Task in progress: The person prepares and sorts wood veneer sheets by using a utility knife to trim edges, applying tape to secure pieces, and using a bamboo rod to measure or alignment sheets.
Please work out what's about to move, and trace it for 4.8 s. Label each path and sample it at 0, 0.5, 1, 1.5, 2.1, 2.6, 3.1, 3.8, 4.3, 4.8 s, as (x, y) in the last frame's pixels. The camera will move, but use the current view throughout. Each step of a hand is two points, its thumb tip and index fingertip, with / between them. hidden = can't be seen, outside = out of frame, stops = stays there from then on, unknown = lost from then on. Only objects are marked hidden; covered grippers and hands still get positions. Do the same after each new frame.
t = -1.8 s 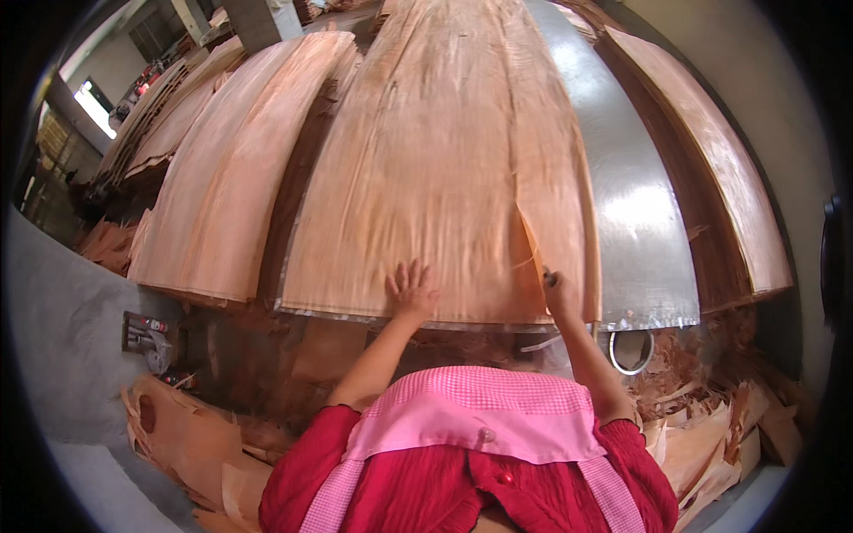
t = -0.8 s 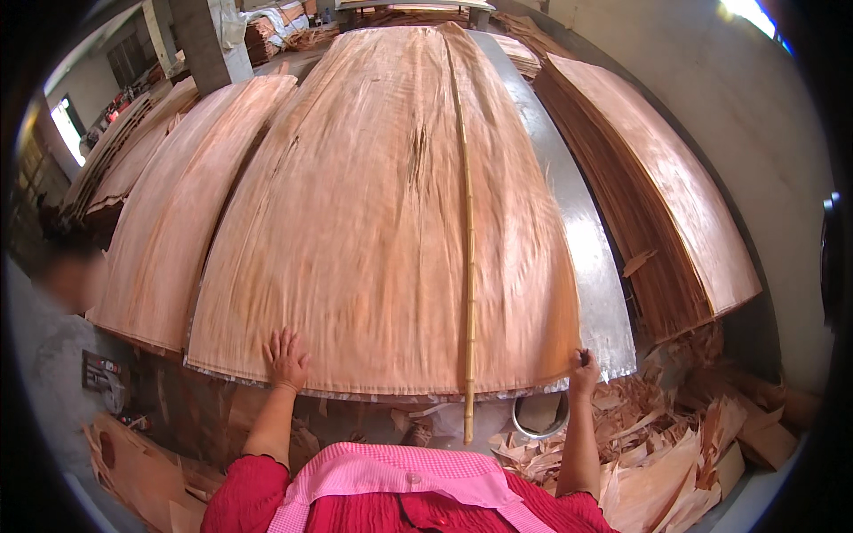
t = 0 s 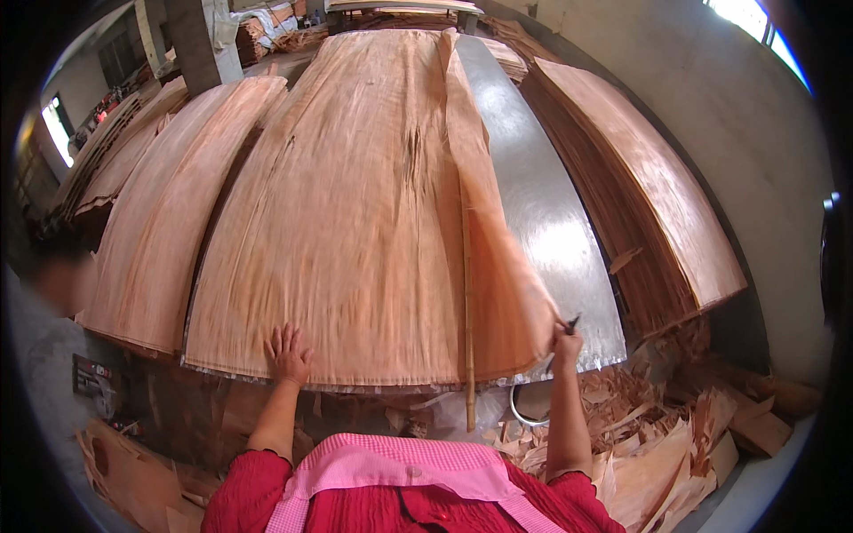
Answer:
black utility knife: (569, 328) (575, 350) (516, 356) (373, 340) (222, 304) (226, 313) (230, 322) hidden hidden (308, 336)
large wrinkled veneer sheet: (367, 207) (312, 203) stops
small ragged-ended veneer sheet: (241, 400) (241, 400) (241, 400) (241, 400) (241, 400) (248, 360) (227, 335) (100, 346) (145, 222) (226, 254)
right hand: (557, 324)/(555, 322) (574, 349)/(579, 336) (507, 359)/(516, 345) (507, 347)/(513, 343) (223, 301)/(209, 297) (239, 300)/(240, 286) (235, 319)/(231, 307) (139, 360)/(134, 345) (163, 196)/(170, 191) (324, 314)/(320, 322)

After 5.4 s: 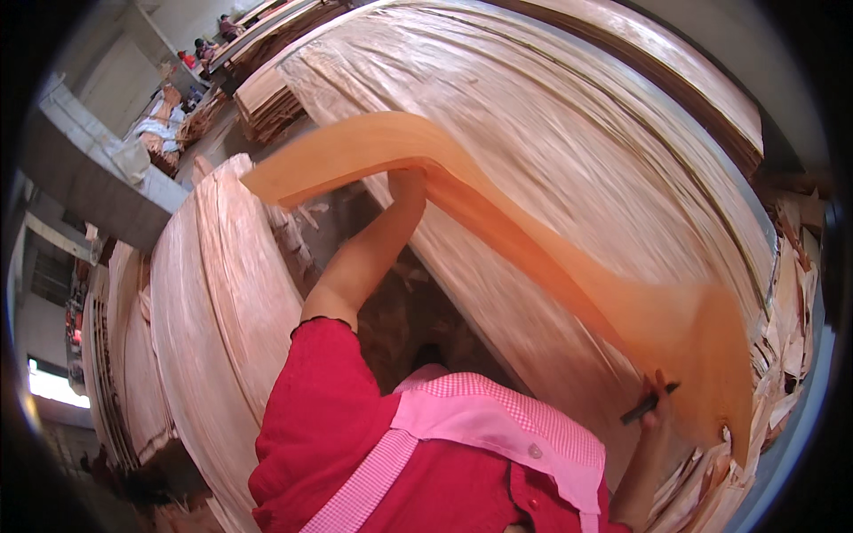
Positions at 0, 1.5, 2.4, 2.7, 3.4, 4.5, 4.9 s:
black utility knife: (649, 402) (641, 344) (603, 393) (598, 355) (607, 346) (526, 235) (528, 237)
large wrinkled veneer sheet: (560, 160) (560, 160) (560, 160) (560, 160) (560, 160) (463, 250) (463, 242)
small ragged-ended veneer sheet: (513, 227) (589, 229) (538, 206) (537, 194) (535, 193) (538, 185) (538, 185)
left hand: (418, 165)/(410, 157) (509, 142)/(524, 148) (485, 234)/(501, 213) (475, 195)/(483, 187) (476, 215)/(486, 193) (392, 183)/(379, 186) (394, 196)/(372, 195)
right hand: (653, 383)/(656, 371) (651, 321)/(655, 320) (612, 369)/(617, 365) (594, 356)/(605, 340) (600, 339)/(609, 327) (521, 224)/(519, 216) (519, 228)/(518, 212)

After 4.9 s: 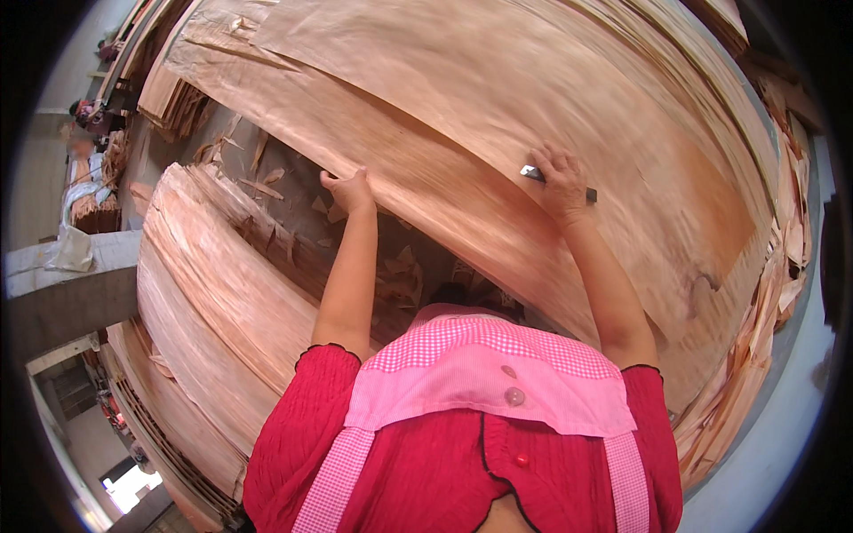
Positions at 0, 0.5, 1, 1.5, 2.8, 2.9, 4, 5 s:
black utility knife: (554, 183) (591, 233) (469, 135) (457, 139) (682, 325) (688, 331) (551, 129) (665, 328)
large wrinkled veneer sheet: (446, 167) (477, 241) stops
small ragged-ended veneer sheet: (546, 107) (531, 94) (524, 119) stops
left hand: (363, 168)/(335, 175) (507, 154)/(498, 122) (429, 102)/(436, 83) (427, 102)/(432, 83) (519, 148)/(509, 116) (519, 149)/(510, 117) (474, 136)/(452, 96) (530, 148)/(524, 111)
right hand: (540, 171)/(535, 153) (579, 223)/(583, 202) (479, 152)/(476, 139) (466, 165)/(466, 143) (688, 331)/(689, 315) (692, 334)/(693, 317) (540, 135)/(542, 130) (661, 339)/(673, 325)

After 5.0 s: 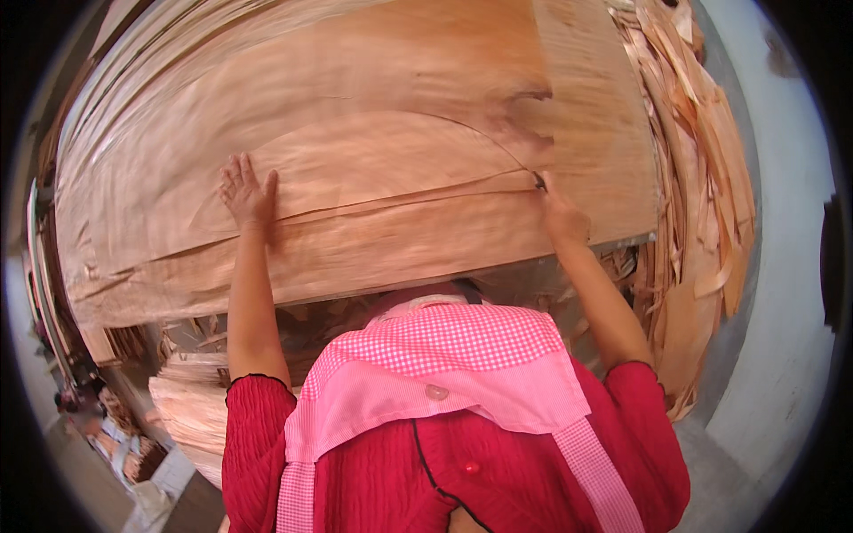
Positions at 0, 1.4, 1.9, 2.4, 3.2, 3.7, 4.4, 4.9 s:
black utility knife: (540, 181) (379, 174) stops
small ragged-ended veneer sheet: (327, 93) (268, 67) (239, 59) outside outside stops
white tape strip: hidden hidden hidden hidden hidden hidden (603, 5) outside
left hand: (273, 171)/(243, 153) (244, 191)/(234, 174) (152, 157)/(152, 151) (303, 85)/(303, 53) (644, 173)/(647, 151) (681, 144)/(680, 132) (643, 45)/(640, 47) outside

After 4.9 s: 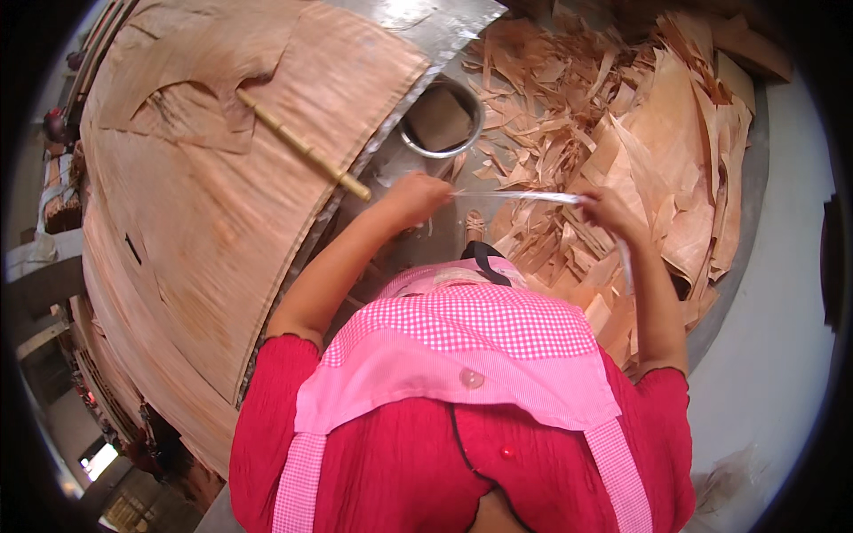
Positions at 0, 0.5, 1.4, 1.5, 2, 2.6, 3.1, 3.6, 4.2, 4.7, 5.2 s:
white tape strip: (526, 196) (469, 159) (321, 323) (338, 378) (249, 442) (177, 389) (130, 297) (121, 250) (116, 212) (116, 209) (128, 246)
left hand: (448, 206)/(446, 205) (463, 153)/(458, 157) (285, 375)/(285, 375) (307, 399)/(306, 398) (242, 443)/(239, 443) (171, 387)/(167, 384) (106, 254)/(103, 247) (119, 197)/(117, 184) (115, 193)/(113, 182) (117, 198)/(117, 187) (124, 227)/(122, 218)
right hand: (570, 204)/(567, 204) (477, 163)/(476, 156) (451, 169)/(443, 138) (416, 210)/(413, 198) (254, 445)/(255, 442) (180, 387)/(181, 388) (130, 298)/(131, 299) (120, 244)/(122, 245) (118, 190)/(118, 194) (114, 199)/(117, 202) (129, 237)/(130, 237)

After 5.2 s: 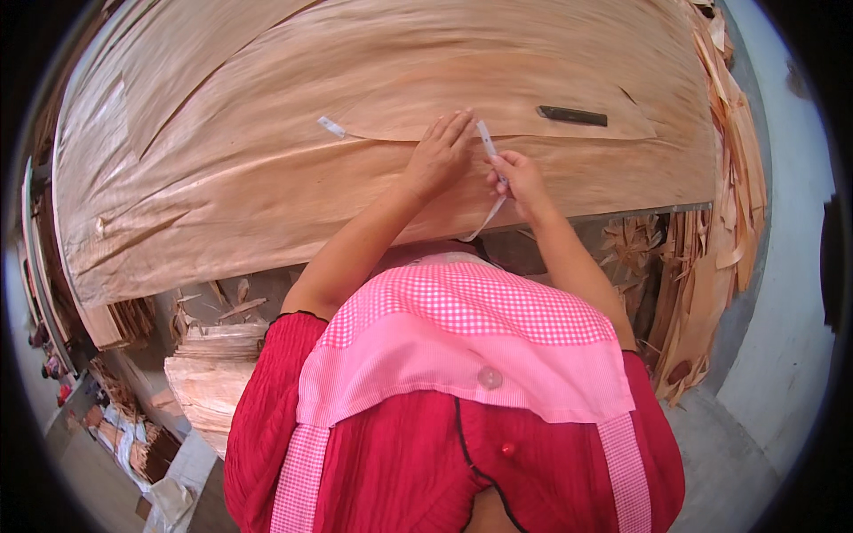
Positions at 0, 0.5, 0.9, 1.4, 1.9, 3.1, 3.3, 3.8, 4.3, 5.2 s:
black utility knife: (573, 116) (573, 116) (573, 116) (573, 116) (573, 116) (573, 116) (573, 116) (573, 116) (575, 119) (680, 190)
white tape strip: (498, 180) (531, 171) (488, 154) (557, 155) (619, 184) (635, 171) (635, 186) (607, 185) (619, 178) (668, 194)
left hand: (469, 151)/(473, 121) (458, 112)/(468, 88) (450, 84)/(464, 66) (582, 101)/(587, 70) (616, 108)/(622, 88) (621, 148)/(635, 135) (626, 166)/(638, 149) (576, 161)/(583, 133) (576, 139)/(580, 120) (603, 127)/(592, 83)
right hand: (495, 158)/(488, 164) (510, 126)/(510, 132) (473, 78)/(470, 89) (579, 77)/(574, 81) (638, 144)/(631, 145) (637, 161)/(629, 167) (636, 164)/(628, 171) (600, 166)/(595, 171) (610, 166)/(604, 166) (666, 181)/(661, 176)

